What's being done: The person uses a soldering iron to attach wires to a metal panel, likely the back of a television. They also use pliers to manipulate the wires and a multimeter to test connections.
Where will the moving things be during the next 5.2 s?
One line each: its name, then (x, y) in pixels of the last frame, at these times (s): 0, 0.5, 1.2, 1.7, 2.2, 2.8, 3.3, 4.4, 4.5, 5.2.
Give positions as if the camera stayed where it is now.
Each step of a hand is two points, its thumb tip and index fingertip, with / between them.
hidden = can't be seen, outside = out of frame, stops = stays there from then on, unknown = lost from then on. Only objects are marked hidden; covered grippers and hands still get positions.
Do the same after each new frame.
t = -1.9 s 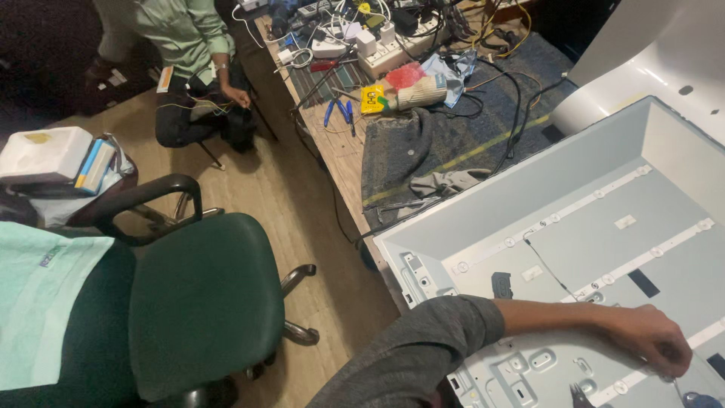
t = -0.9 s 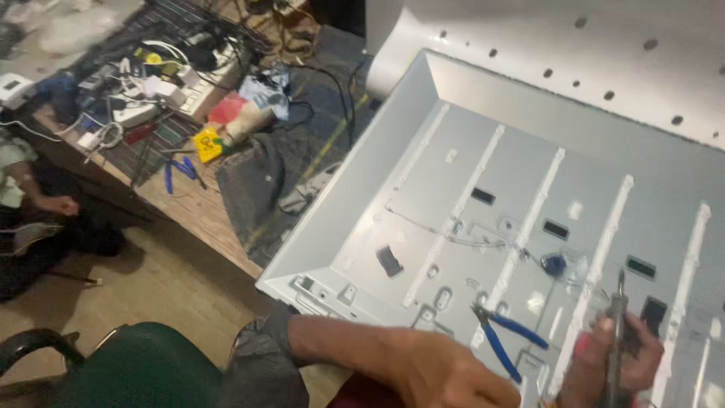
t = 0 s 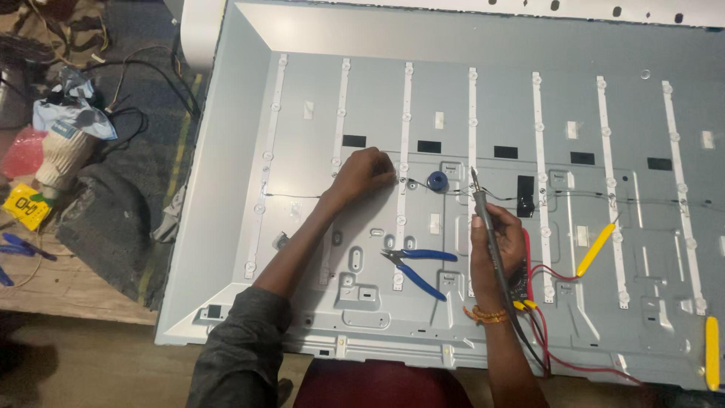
grey soldering iron: (485, 219) (482, 218) (468, 235) (462, 227) (438, 205) (439, 206) (439, 204) (443, 201) (442, 201) (433, 178)
short thin wire: (397, 180) (398, 181) (409, 190) (404, 198) (391, 185) (411, 175) (414, 173) (413, 172) (412, 172) (420, 173)
left hand: (394, 178)/(389, 173) (394, 180)/(393, 175) (404, 188)/(402, 181) (402, 199)/(401, 188) (388, 184)/(387, 179) (406, 177)/(406, 170) (409, 177)/(411, 171) (411, 177)/(413, 172) (411, 177)/(413, 172) (416, 182)/(418, 172)
right hand: (478, 220)/(489, 207) (475, 221)/(486, 208) (458, 228)/(470, 218) (454, 227)/(463, 219) (429, 203)/(438, 189) (429, 204)/(439, 192) (429, 204)/(438, 192) (434, 199)/(440, 190) (434, 199)/(440, 190) (427, 180)/(424, 166)

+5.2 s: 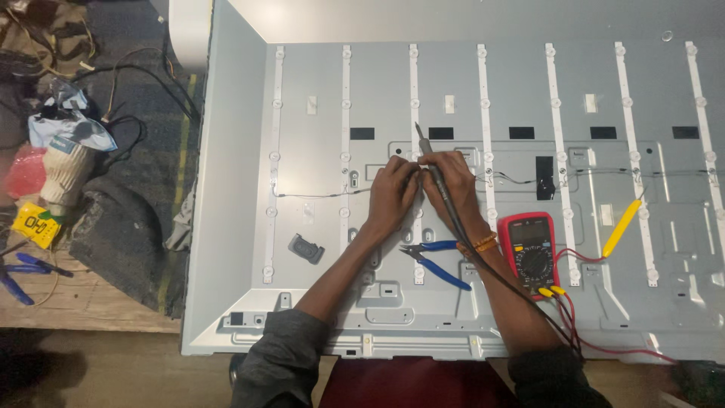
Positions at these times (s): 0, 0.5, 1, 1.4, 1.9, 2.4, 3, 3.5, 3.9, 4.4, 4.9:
grey soldering iron: (434, 170) (430, 170) (484, 157) (452, 198) (444, 198) (444, 200) (448, 200) (447, 201) (466, 186) (444, 174) (483, 143)
right hand: (428, 172)/(425, 159) (420, 176)/(420, 164) (476, 156)/(473, 150) (443, 197)/(454, 182) (437, 202)/(444, 186) (437, 202)/(443, 186) (439, 202)/(447, 186) (440, 202)/(447, 186) (450, 183)/(450, 171) (433, 175)/(431, 166) (472, 150)/(473, 142)

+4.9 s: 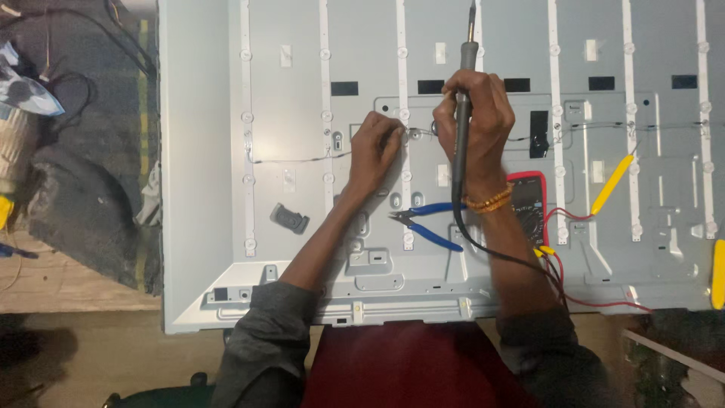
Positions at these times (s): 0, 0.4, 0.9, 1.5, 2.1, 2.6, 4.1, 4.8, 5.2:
grey soldering iron: (464, 91) (473, 142) (436, 160) (424, 165) (434, 154) (424, 130) (534, 196) (450, 132) (465, 123)
left hand: (400, 130)/(401, 126) (395, 127)/(398, 124) (389, 127)/(392, 125) (392, 126)/(393, 127) (394, 128)/(395, 126) (399, 135)/(398, 131) (399, 139)/(400, 133) stops
right hand: (452, 100)/(453, 90) (458, 140)/(460, 133) (426, 162)/(437, 147) (417, 164)/(425, 150) (422, 154)/(429, 139) (411, 133)/(412, 123) (513, 192)/(519, 185) (429, 142)/(439, 118) (442, 127)/(457, 108)

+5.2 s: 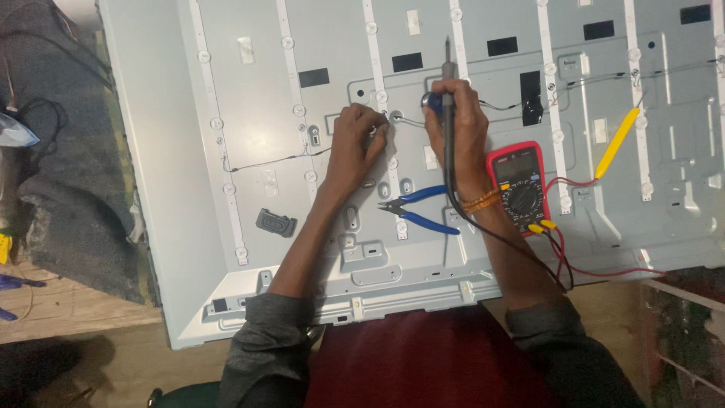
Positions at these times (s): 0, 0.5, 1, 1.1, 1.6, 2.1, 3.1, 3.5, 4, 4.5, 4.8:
grey soldering iron: (449, 102) (433, 131) (439, 127) (444, 142) (438, 169) (435, 168) (433, 168) (435, 167) (438, 168) (445, 168) (454, 151)
blue solder spool: (432, 103) (420, 137) (419, 125) stops
left hand: (383, 129)/(385, 123) (373, 125)/(374, 114) (381, 138)/(386, 128) (382, 137)/(386, 127) (382, 134)/(386, 125) (382, 134)/(386, 125) (383, 133)/(386, 124) (384, 134)/(386, 126) (384, 137)/(387, 128) (373, 124)/(383, 108) (378, 120)/(385, 112)
right hand: (424, 109)/(437, 87) (411, 147)/(422, 124) (415, 142)/(425, 123) (425, 149)/(432, 128) (429, 169)/(438, 153) (427, 169)/(434, 153) (425, 169)/(432, 152) (427, 168)/(434, 152) (429, 169)/(437, 153) (436, 170)/(443, 154) (444, 149)/(449, 135)

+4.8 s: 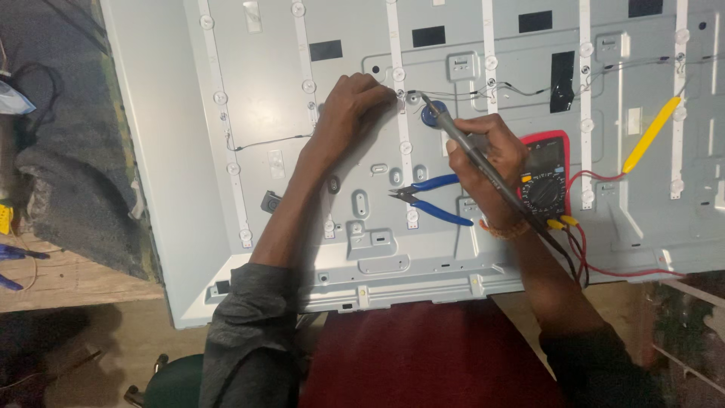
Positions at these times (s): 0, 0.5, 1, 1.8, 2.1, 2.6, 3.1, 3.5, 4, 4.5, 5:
grey soldering iron: (462, 141) (451, 92) (441, 48) (460, 125) (501, 96) (468, 79) (465, 80) (465, 80) (466, 80) (466, 83) (463, 76)
blue solder spool: (433, 113) (435, 102) (426, 59) (436, 63) stops
right hand: (452, 137)/(458, 122) (425, 104)/(434, 83) (418, 61)/(425, 35) (453, 126)/(456, 112) (486, 98)/(489, 90) (461, 57)/(456, 84) (456, 61)/(454, 85) (456, 61)/(451, 84) (457, 62)/(456, 86) (455, 63)/(454, 85) (453, 54)/(459, 87)

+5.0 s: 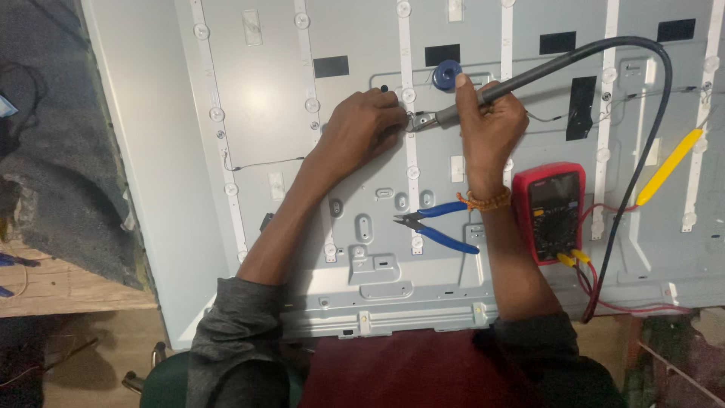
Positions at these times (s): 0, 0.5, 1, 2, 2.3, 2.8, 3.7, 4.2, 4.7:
grey soldering iron: (473, 102) (476, 103) (472, 103) (498, 133) (512, 141) (497, 171) (378, 195) (435, 220) (418, 266)
short thin wire: (408, 119) (407, 121) (404, 120) (391, 119) (396, 121) (358, 169) (331, 183) (322, 189) (328, 188)
left hand: (392, 137)/(400, 125) (392, 134)/(398, 124) (391, 135)/(395, 126) (382, 130)/(383, 120) (383, 132)/(390, 123) (303, 164)/(301, 156) (291, 189)/(290, 184) (284, 194)/(286, 188) (281, 188)/(282, 183)
right hand: (463, 79)/(469, 113) (470, 78)/(469, 112) (464, 80)/(467, 115) (508, 108)/(500, 133) (519, 119)/(511, 138) (492, 157)/(489, 156) (361, 194)/(359, 181) (414, 210)/(417, 198) (389, 290)/(403, 253)

